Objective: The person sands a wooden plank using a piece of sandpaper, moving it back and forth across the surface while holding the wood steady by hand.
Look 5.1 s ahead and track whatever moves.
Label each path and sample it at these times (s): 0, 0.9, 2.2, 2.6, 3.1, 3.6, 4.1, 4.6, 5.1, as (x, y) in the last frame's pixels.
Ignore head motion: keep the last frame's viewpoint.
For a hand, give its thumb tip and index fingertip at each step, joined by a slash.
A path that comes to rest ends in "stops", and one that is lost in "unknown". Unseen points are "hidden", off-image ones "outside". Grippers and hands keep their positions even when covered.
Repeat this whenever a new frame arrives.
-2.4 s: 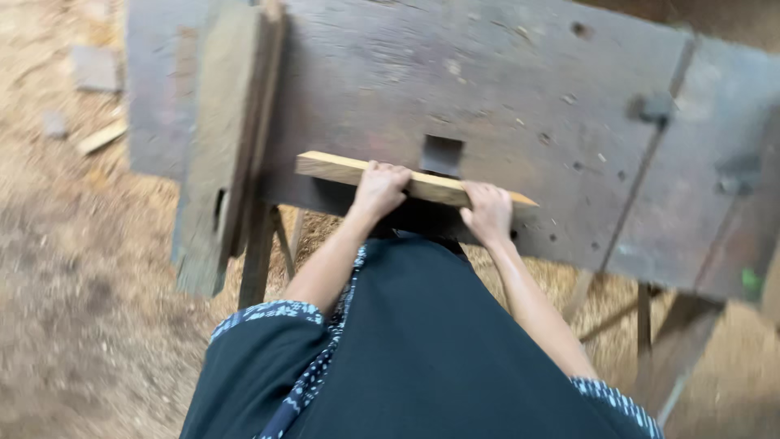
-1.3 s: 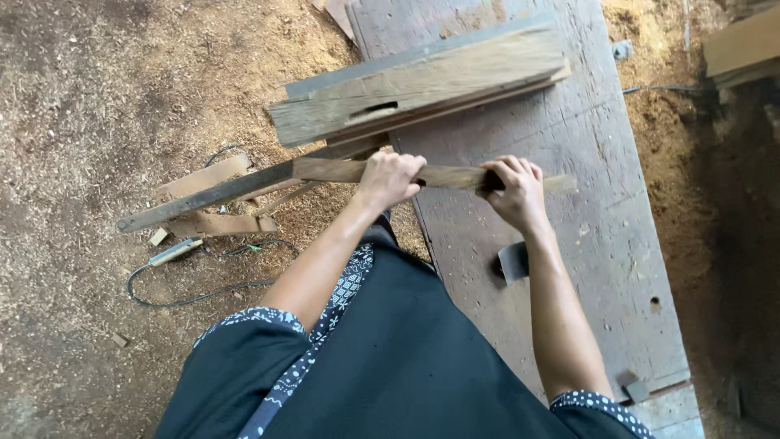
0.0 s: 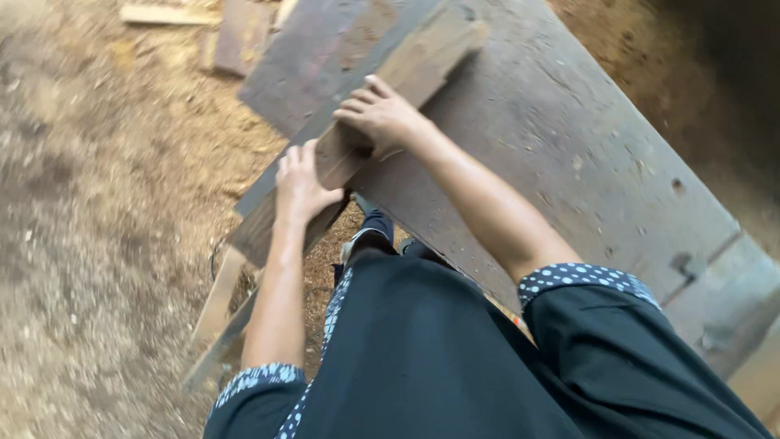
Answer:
darker brown wooden plank: (356, 138) (59, 318) stops
pale wooden plank with a small hole: outside outside outside outside outside (585, 11) (484, 114) (423, 161) (349, 184)
left hand: (339, 194)/(312, 142) (451, 156)/(451, 110) (563, 95)/(594, 43) (573, 40)/outside (593, 33)/(624, 16) (588, 51)/(610, 48) (494, 140)/(508, 130) (442, 173)/(453, 165) (369, 185)/(378, 171)
right hand: (380, 157)/(337, 112) (493, 157)/(503, 124) (585, 130)/(626, 102) (593, 108)/(641, 78) (604, 101)/(632, 85) (604, 121)/(618, 114) (557, 192)/(562, 181) (533, 197)/(530, 188) (466, 181)/(448, 163)

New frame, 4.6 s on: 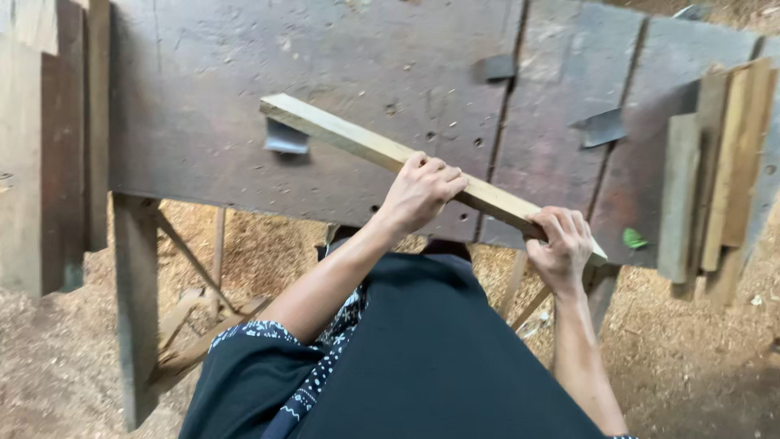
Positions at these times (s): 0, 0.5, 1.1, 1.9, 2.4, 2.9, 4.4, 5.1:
pale wooden plank with a small hole: (429, 176) (346, 186) (317, 208) (341, 185) (350, 181) stops
dark sandpaper square: (286, 137) (286, 137) (286, 137) (342, 156) (372, 154) (391, 151) (377, 159) (384, 146)
left hand: (447, 189)/(460, 182) (372, 186)/(384, 174) (346, 208)/(350, 198) (381, 189)/(374, 164) (376, 202)/(376, 157) (378, 200)/(381, 153) (379, 208)/(371, 177) (382, 210)/(369, 177)
right hand: (534, 230)/(533, 220) (470, 200)/(456, 179) (399, 190)/(397, 173) (423, 155)/(417, 139) (408, 191)/(418, 157) (414, 179)/(413, 162) (420, 184)/(414, 165) (423, 173)/(417, 157)

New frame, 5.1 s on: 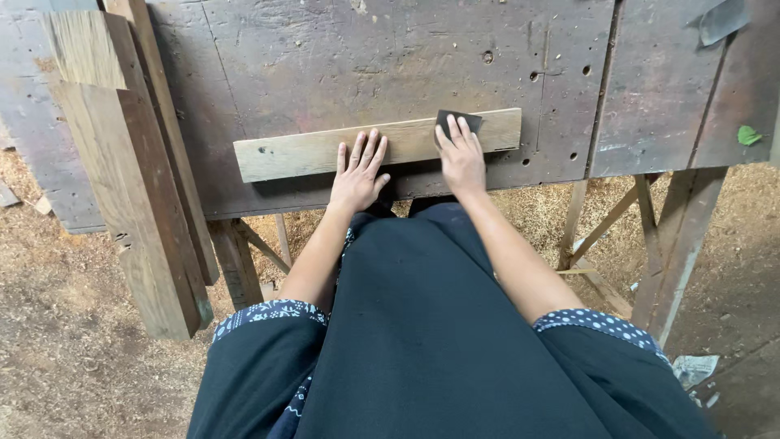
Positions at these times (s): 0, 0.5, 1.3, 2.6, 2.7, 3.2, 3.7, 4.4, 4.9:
dark sandpaper square: (458, 128) (423, 141) (431, 147) (409, 142) (422, 135) (420, 152) (436, 153) (457, 116) (442, 137)
left hand: (389, 176)/(383, 138) (379, 168)/(384, 135) stops
right hand: (443, 148)/(440, 128) (413, 162)/(407, 138) (432, 165)/(415, 142) (405, 166)/(395, 142) (424, 163)/(412, 139) (419, 176)/(410, 151) (433, 168)/(425, 149) (450, 134)/(449, 110) (434, 155)/(430, 131)

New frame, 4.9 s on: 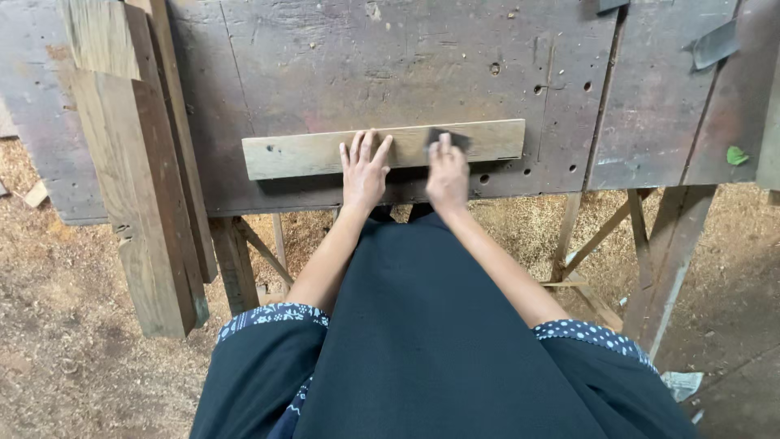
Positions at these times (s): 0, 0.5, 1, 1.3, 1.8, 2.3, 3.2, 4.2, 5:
pale wooden plank with a small hole: (385, 149) (393, 148) (384, 147) (386, 149) (385, 150) (369, 153) (381, 162) (375, 161) (373, 162)
dark sandpaper square: (447, 144) (426, 139) (452, 131) (449, 134) (413, 152) (435, 143) (440, 152) stops
left hand: (384, 169)/(388, 137) (383, 168)/(394, 136) (381, 168)/(387, 136) (383, 171)/(388, 139) (380, 172)/(386, 140) (378, 175)/(380, 140) (368, 186)/(388, 152) (375, 188)/(384, 151) (382, 181)/(386, 153)
right hand: (438, 161)/(435, 138) (423, 161)/(414, 139) (439, 148)/(436, 127) (441, 156)/(436, 133) (414, 175)/(402, 155) (427, 162)/(422, 140) (443, 176)/(430, 157) (442, 181)/(431, 163) (443, 173)/(433, 156)

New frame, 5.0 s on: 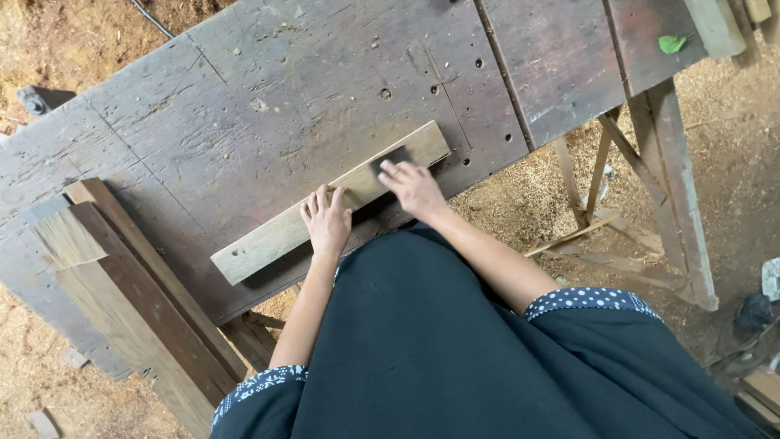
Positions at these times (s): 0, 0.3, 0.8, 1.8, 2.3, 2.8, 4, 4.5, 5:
dark sandpaper square: (391, 165) (418, 161) (426, 151) (390, 163) (397, 151) (422, 147) (423, 168) (403, 173) (433, 158)
left hand: (349, 214)/(340, 189) (350, 214)/(342, 188) (348, 215)/(341, 189) (348, 212)/(342, 185) (341, 215)/(339, 181) (338, 213)/(340, 180) (355, 212)/(350, 186) (356, 206)/(354, 181) (352, 206)/(356, 183)
right hand: (397, 183)/(381, 173) (403, 186)/(391, 173) (417, 172)/(430, 155) (398, 176)/(385, 161) (403, 168)/(391, 152) (425, 164)/(418, 144) (422, 181)/(412, 170) (402, 185)/(393, 177) (433, 167)/(426, 153)

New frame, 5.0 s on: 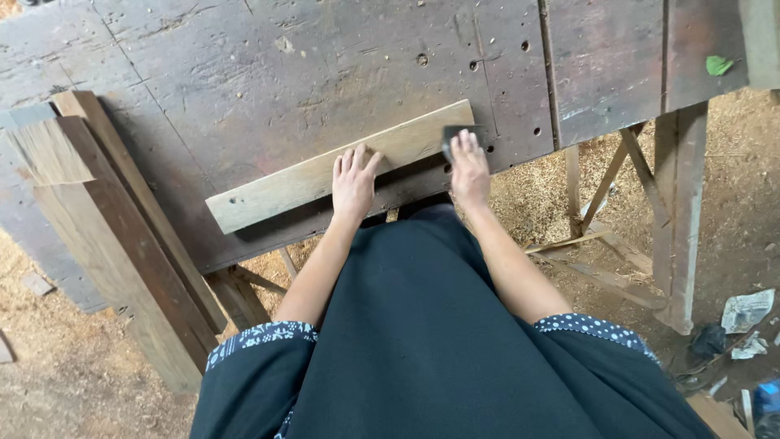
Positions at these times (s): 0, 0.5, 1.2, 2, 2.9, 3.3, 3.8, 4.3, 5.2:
dark sandpaper square: (461, 141) (432, 159) (441, 143) (454, 124) (422, 132) (433, 136) (424, 141) (468, 126) (416, 139)
right hand: (458, 152)/(454, 136) (435, 180)/(425, 163) (438, 154)/(429, 139) (450, 146)/(444, 124) (417, 152)/(410, 131) (425, 154)/(415, 135) (425, 166)/(410, 148) (450, 144)/(451, 122) (415, 160)/(400, 142)

